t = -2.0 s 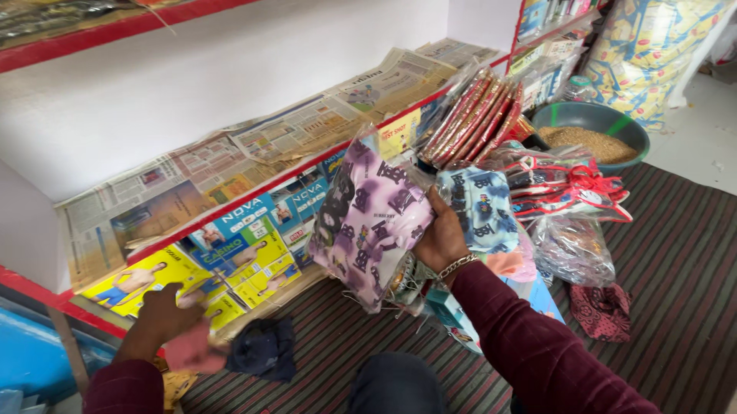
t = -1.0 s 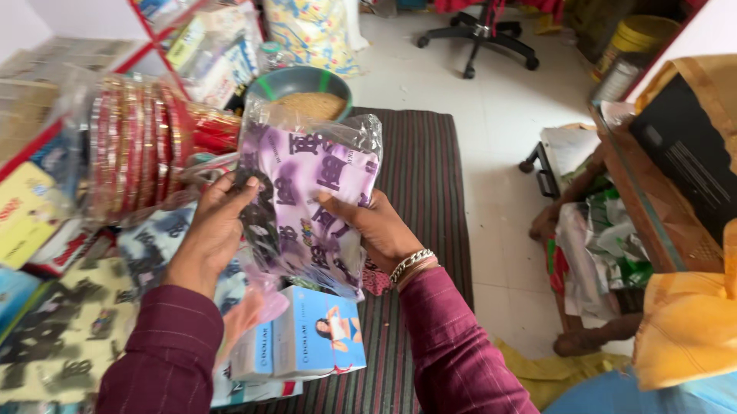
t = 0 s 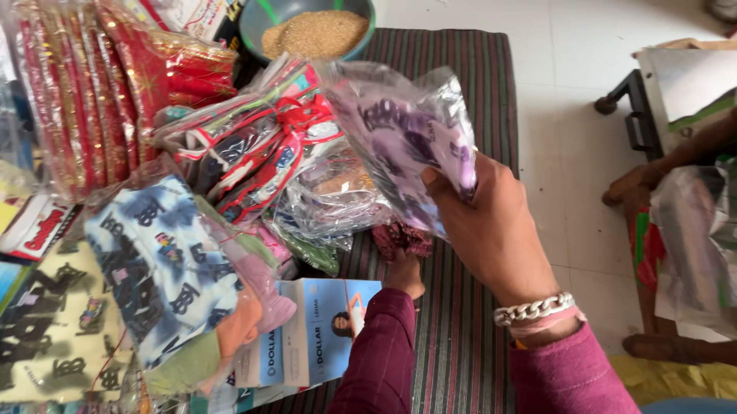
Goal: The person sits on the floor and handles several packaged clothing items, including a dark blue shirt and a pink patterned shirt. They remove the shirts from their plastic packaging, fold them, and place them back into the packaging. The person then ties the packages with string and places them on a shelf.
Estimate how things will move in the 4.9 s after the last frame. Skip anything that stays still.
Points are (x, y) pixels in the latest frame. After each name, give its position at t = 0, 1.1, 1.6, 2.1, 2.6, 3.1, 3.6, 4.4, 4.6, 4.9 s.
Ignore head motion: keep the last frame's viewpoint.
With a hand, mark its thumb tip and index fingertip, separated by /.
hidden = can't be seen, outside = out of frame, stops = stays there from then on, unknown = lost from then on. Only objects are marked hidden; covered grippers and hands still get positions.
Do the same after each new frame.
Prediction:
purple patterned shirt in plastic packet: (403, 144) outside outside outside outside outside outside outside outside outside
maroon cloth with black pattern: (402, 239) outside hidden hidden outside outside outside hidden outside outside
right hand: (429, 175)/(441, 175) outside outside outside outside outside outside outside outside outside

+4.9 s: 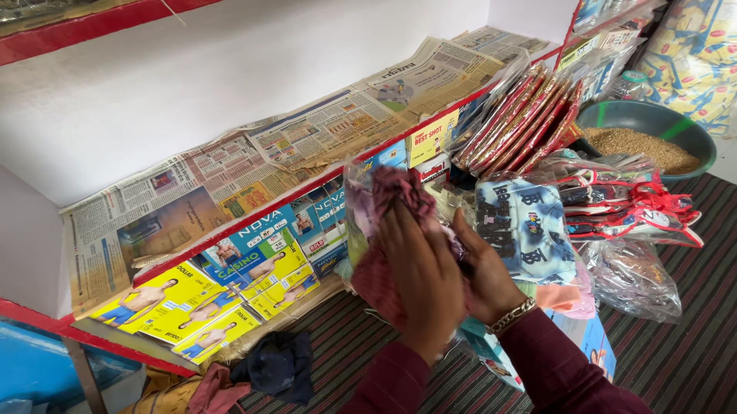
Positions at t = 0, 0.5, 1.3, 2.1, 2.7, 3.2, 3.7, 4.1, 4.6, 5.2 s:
purple patterned shirt in plastic packet: (374, 224) (419, 259) (414, 237) (412, 247) (423, 221) (446, 197) (447, 197) (461, 179) (482, 183) (430, 211)
maroon cloth with black pattern: (389, 236) (354, 253) (339, 253) (331, 252) (343, 241) (364, 273) (380, 273) (425, 330) (332, 252) (349, 191)
left hand: (430, 229)/(399, 205) (350, 197)/(355, 201) (382, 208)/(364, 164) (358, 210)/(335, 177) (353, 210)/(337, 182) (355, 202)/(364, 209) (339, 207)/(353, 217) (452, 266)/(441, 260) (305, 201)/(322, 208) (339, 206)/(333, 192)
right hand: (459, 208)/(408, 218) (498, 191)/(443, 193) (456, 227)/(416, 226) (438, 224)/(397, 237) (477, 220)/(442, 210) (513, 180)/(479, 172) (486, 195)/(456, 186) (503, 187)/(468, 178) (498, 186)/(472, 184) (457, 210)/(426, 208)

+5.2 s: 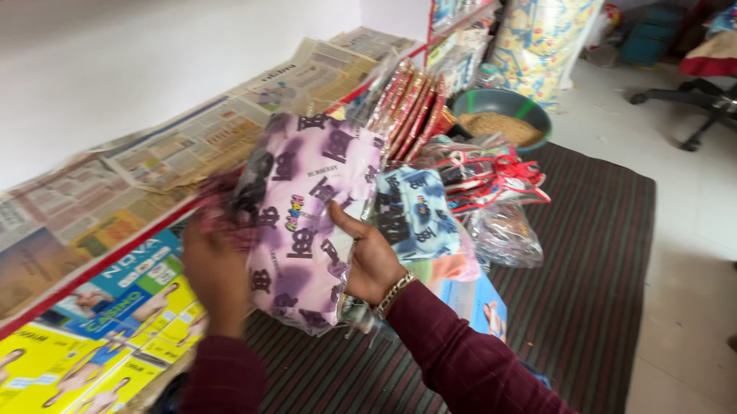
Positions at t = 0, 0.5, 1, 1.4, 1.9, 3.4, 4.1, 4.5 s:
purple patterned shirt in plastic packet: (311, 216) (282, 245) (327, 244) (317, 265) (331, 289) (327, 258) (307, 249) (316, 241)
maroon cloth with black pattern: (225, 207) (222, 231) (324, 244) (202, 217) (276, 210) (257, 214) (212, 216) (262, 221)
left hand: (213, 225)/(205, 210) (251, 230)/(235, 215) (317, 225)/(317, 223) (119, 216)/(148, 184) (310, 212)/(270, 183) (280, 219)/(259, 202) (258, 228)/(210, 205) (301, 234)/(246, 206)
right hand: (338, 211)/(307, 213) (327, 229)/(342, 201) (355, 192)/(322, 199) (362, 194)/(321, 203) (345, 226)/(308, 228) (369, 200)/(329, 204) (345, 225)/(318, 224) (352, 211)/(312, 222)

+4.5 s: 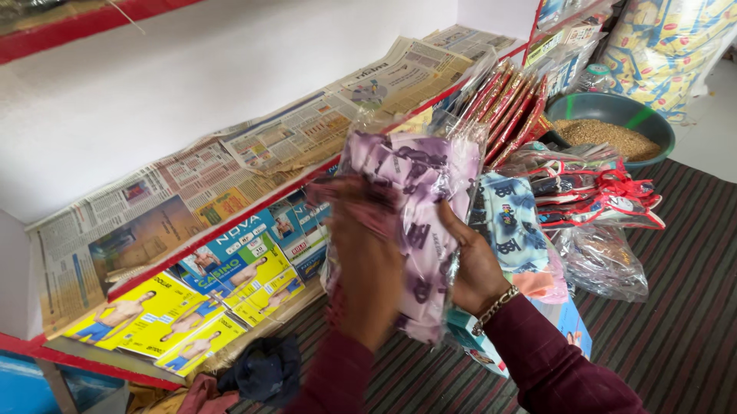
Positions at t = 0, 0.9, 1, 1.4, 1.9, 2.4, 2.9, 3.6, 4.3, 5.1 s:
purple patterned shirt in plastic packet: (409, 230) (405, 238) (402, 239) (418, 216) (413, 224) (414, 241) (405, 276) (405, 260) (457, 192) (356, 223)
maroon cloth with black pattern: (359, 207) (335, 191) (385, 194) (407, 221) (402, 211) (332, 236) (325, 243) (325, 253) (325, 264) (384, 311)
left hand: (393, 223)/(347, 192) (359, 217)/(337, 192) (406, 226)/(366, 184) (418, 250)/(395, 208) (404, 237)/(402, 214) (344, 207)/(335, 193) (318, 193)/(329, 201) (333, 211)/(328, 201) (301, 219)/(315, 221) (321, 200)/(343, 192)
right hand: (446, 206)/(407, 212) (430, 225)/(403, 229) (427, 220)/(392, 216) (470, 196)/(434, 195) (455, 208)/(422, 203) (450, 216)/(437, 209) (455, 196)/(444, 197) (463, 190)/(452, 184) (557, 159)/(539, 147) (395, 263)/(423, 193)

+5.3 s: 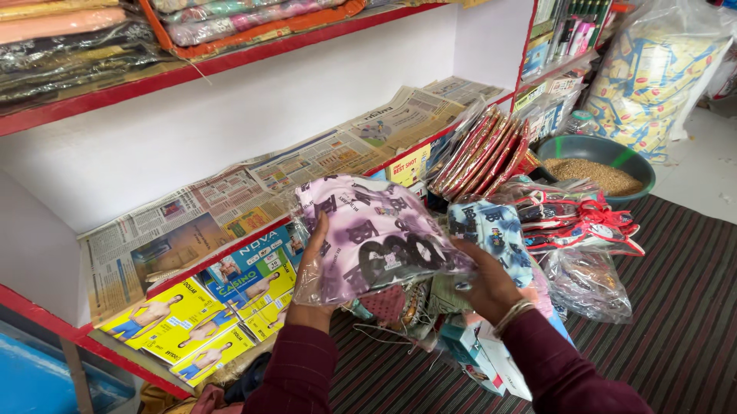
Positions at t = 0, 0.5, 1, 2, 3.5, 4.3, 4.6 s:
purple patterned shirt in plastic packet: (374, 239) (385, 242) (514, 224) (470, 258) (422, 228) (473, 229) (478, 243)
maroon cloth with black pattern: (383, 304) (356, 312) (355, 306) (374, 356) stops
left hand: (317, 214)/(340, 207) (280, 206)/(311, 202) (372, 259)/(363, 268) (441, 245)/(429, 245) (372, 209)/(364, 197) (447, 230)/(423, 212) (453, 264)/(441, 248)
right hand: (457, 241)/(445, 241) (467, 243)/(452, 240) (528, 220)/(518, 216) (542, 222)/(502, 230) (475, 259)/(477, 239) (505, 234)/(529, 210) (511, 270)/(524, 241)

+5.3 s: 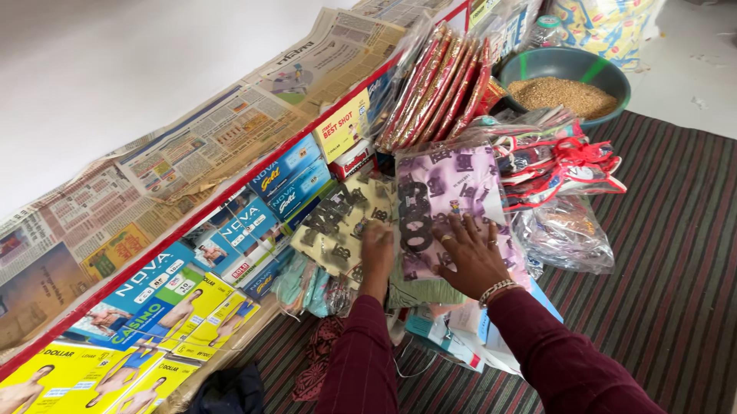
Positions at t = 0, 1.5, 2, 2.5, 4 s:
maroon cloth with black pattern: (320, 359) (320, 359) (320, 359) (320, 359) (338, 363)
pale yellow patterned shirt in plastic packet: (343, 224) (243, 217) (219, 241) (258, 219) (349, 247)
left hand: (389, 233)/(376, 224) (204, 216)/(185, 187) (209, 234)/(193, 209) (231, 219)/(220, 201) (343, 371)/(331, 353)
right hand: (433, 268)/(434, 228) (431, 267)/(442, 221) (479, 240)/(499, 242) (460, 218)/(522, 201) (406, 205)/(395, 206)

